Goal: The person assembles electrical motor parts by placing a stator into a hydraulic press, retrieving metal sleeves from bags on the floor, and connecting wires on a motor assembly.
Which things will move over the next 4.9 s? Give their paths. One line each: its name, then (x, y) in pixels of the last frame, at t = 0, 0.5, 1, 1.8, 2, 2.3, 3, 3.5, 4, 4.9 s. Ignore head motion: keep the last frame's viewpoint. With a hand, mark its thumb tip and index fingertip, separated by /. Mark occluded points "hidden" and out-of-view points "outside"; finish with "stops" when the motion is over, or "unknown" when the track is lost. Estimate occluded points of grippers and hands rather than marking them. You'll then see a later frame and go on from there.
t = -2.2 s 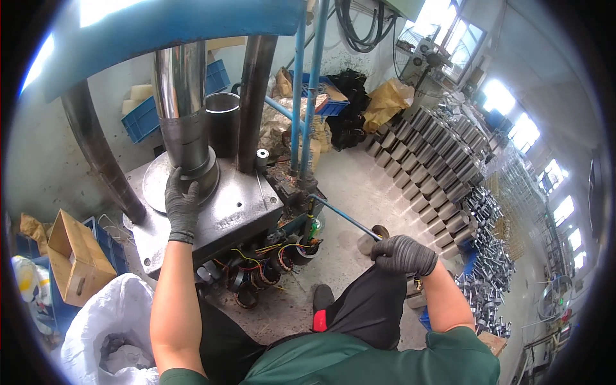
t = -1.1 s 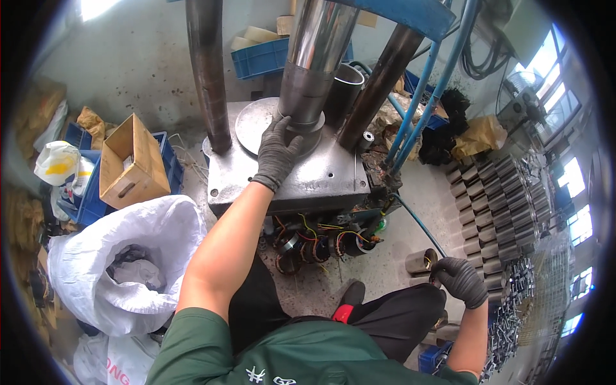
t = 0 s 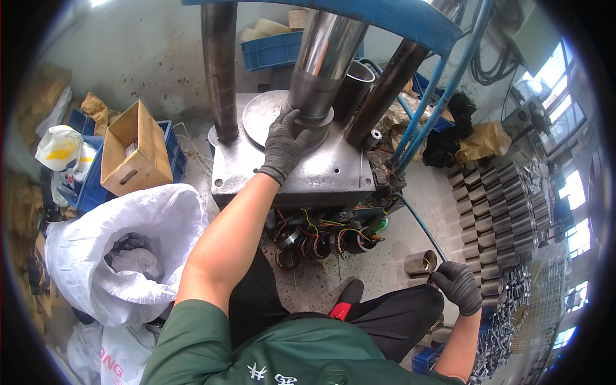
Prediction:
blue press lever with ball knob: (424, 229) (428, 230) (429, 229) (430, 229) (431, 227) (431, 226) (432, 226) (431, 223) (432, 226) (440, 216)
right hand: (436, 276)/(438, 278) (438, 278)/(439, 272) (439, 281)/(435, 273) (445, 275)/(437, 268) (448, 269)/(442, 262) (447, 270)/(440, 264) (445, 275)/(437, 267) (449, 267)/(442, 258) (445, 275)/(436, 268) (479, 219)/(476, 213)

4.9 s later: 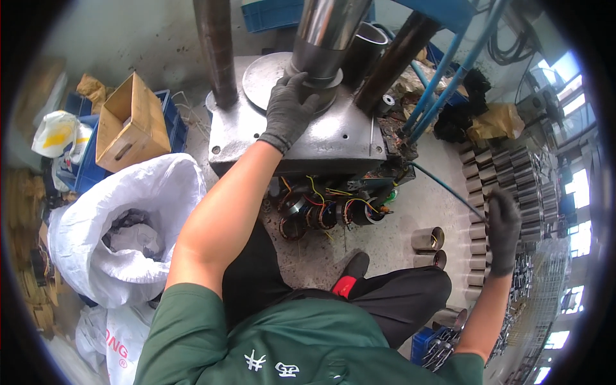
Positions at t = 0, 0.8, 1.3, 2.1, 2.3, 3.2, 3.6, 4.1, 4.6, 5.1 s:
shiny steel motor sleeve: (332, 21) (332, 21) (332, 21) (332, 21) (332, 21) (368, 30) (361, 157) (342, 166) (348, 169) (350, 175)
dark steel guide sleeve: (318, 63) (315, 64) (315, 64) (315, 64) (315, 64) (315, 60) (329, 96) (322, 103) (325, 99) (338, 110)
blue press lever with ball knob: (451, 192) (464, 147) (462, 147) (457, 180) (453, 201) stops
left hand: (314, 97)/(304, 75) (324, 192)/(336, 163) (318, 165)/(326, 137) (357, 149)/(354, 140) (362, 123)/(357, 112) (313, 77)/(330, 78) (313, 101)/(310, 101) (342, 96)/(331, 90) (344, 95)/(327, 81) (362, 97)/(341, 86)
right hand: (494, 201)/(492, 194) (499, 103)/(496, 103) (498, 106)/(495, 108) (495, 176)/(498, 170) (462, 204)/(467, 184) (345, 77)/(349, 64) (335, 179)/(333, 172) (334, 181)/(322, 182) (340, 183)/(328, 184) (344, 187)/(332, 184)

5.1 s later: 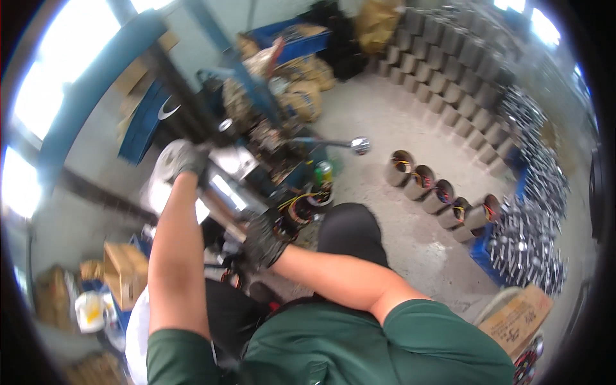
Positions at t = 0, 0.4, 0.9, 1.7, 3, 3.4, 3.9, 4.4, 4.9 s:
shiny steel motor sleeve: (234, 205) (242, 214) (288, 237) (449, 198) hidden hidden hidden hidden hidden
dark steel guide sleeve: (200, 170) (207, 174) (214, 187) (203, 193) (225, 183) (215, 184) (183, 145) (156, 142) (148, 161)
left hand: (206, 146)/(192, 152) (214, 147)/(204, 154) (200, 146)/(189, 151) (192, 146)/(181, 152) (193, 170)/(191, 164) (195, 190)/(205, 186) (182, 161)/(194, 152) (174, 151)/(181, 144) (140, 193)/(147, 187)
right hand: (237, 216)/(230, 220) (255, 218)/(252, 223) (288, 245)/(283, 243) (438, 190)/(440, 194) (350, 188)/(348, 173) (208, 203)/(206, 196) (186, 172)/(183, 162) (157, 130)/(159, 132) (150, 147)/(137, 141)

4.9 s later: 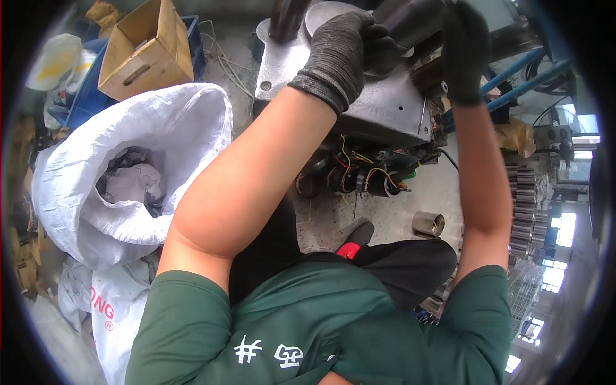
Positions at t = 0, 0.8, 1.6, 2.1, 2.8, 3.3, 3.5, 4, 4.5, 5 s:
stator with copper coils and colored wires: (383, 181) (390, 178) (454, 162) (434, 133) (401, 98) (413, 94) (418, 100) (428, 111) (427, 118) (426, 118)
thin metal pick tool: hidden hidden hidden hidden (427, 127) (467, 157) (465, 165) (456, 166) (456, 177) (445, 177)
left hand: (367, 17)/(377, 26) (422, 76)/(423, 84) (441, 132)/(435, 139) (434, 147)/(431, 119) (386, 100)/(386, 77) (393, 96)/(401, 81) (396, 102)/(405, 85) (413, 117)/(415, 94) (424, 129)/(417, 101) (419, 128)/(416, 104)
right hand: (440, 28)/(446, 11) (364, 177)/(368, 169) (485, 168)/(461, 154) (465, 129)/(437, 120) (434, 134)/(431, 123) (483, 176)/(472, 156) (478, 181)/(468, 161) (460, 173)/(454, 156) (449, 165)/(445, 153) (439, 162)/(436, 151)

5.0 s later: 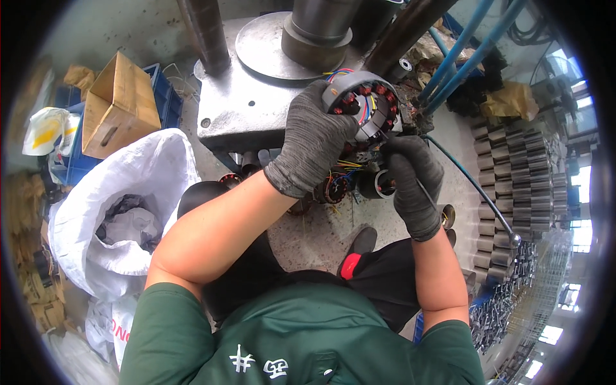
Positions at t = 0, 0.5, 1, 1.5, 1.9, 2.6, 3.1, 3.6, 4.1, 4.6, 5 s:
stator with copper coils and colored wires: (361, 108) (362, 109) (362, 109) (366, 118) (358, 114) (368, 139) (368, 141) (368, 142) (364, 146) stops
thin metal pick tool: (409, 170) (429, 165) (434, 165) (417, 169) (434, 175) (445, 162) (450, 166) (449, 168) (442, 169) stops
left hand: (356, 122)/(352, 95) (350, 120)/(353, 95) (347, 122)/(354, 104) (363, 134)/(360, 107) (345, 123)/(350, 104) (350, 138)/(362, 124) (357, 133)/(361, 127) (349, 137)/(355, 128) (351, 141)/(355, 136) (345, 141)/(348, 142) (349, 140)/(351, 138)
right hand: (397, 154)/(390, 142) (412, 150)/(405, 136) (420, 152)/(411, 140) (403, 151)/(395, 140) (423, 164)/(414, 148) (438, 155)/(424, 141) (439, 157)/(423, 143) (440, 159)/(423, 145) (432, 163)/(417, 154) (442, 168)/(423, 150) (435, 163)/(421, 151)

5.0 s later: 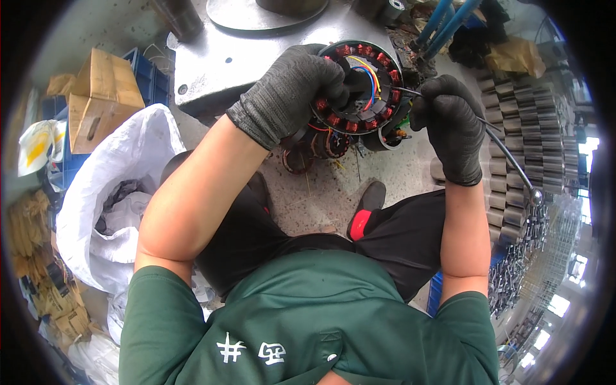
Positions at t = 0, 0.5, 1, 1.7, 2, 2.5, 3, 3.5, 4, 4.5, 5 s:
stator with copper coils and colored wires: (356, 87) (347, 86) (350, 88) (364, 108) (356, 109) (352, 92) (376, 70) (366, 71) (383, 80) (403, 77) (385, 90)
thin metal pick tool: (450, 105) (420, 126) (446, 116) (452, 113) (427, 118) (462, 107) (438, 100) (430, 106) (426, 100) (438, 93) (437, 86)
left hand: (338, 80)/(341, 78) (338, 81)/(338, 77) (337, 85)/(344, 74) (353, 99)/(357, 85) (345, 106)/(345, 94) (337, 94)/(350, 76) (371, 79)/(365, 44) (350, 59)/(345, 47) (336, 34)/(372, 46) (390, 107)/(378, 54) (357, 84)/(362, 67)
right hand: (443, 101)/(425, 89) (395, 105)/(390, 98) (434, 109)/(418, 96) (426, 101)/(414, 98) (402, 104)/(395, 103) (442, 80)/(431, 70) (419, 80)/(398, 70) (397, 86)/(395, 70) (397, 90)/(404, 72) (415, 87)/(424, 64) (419, 81)/(422, 61)

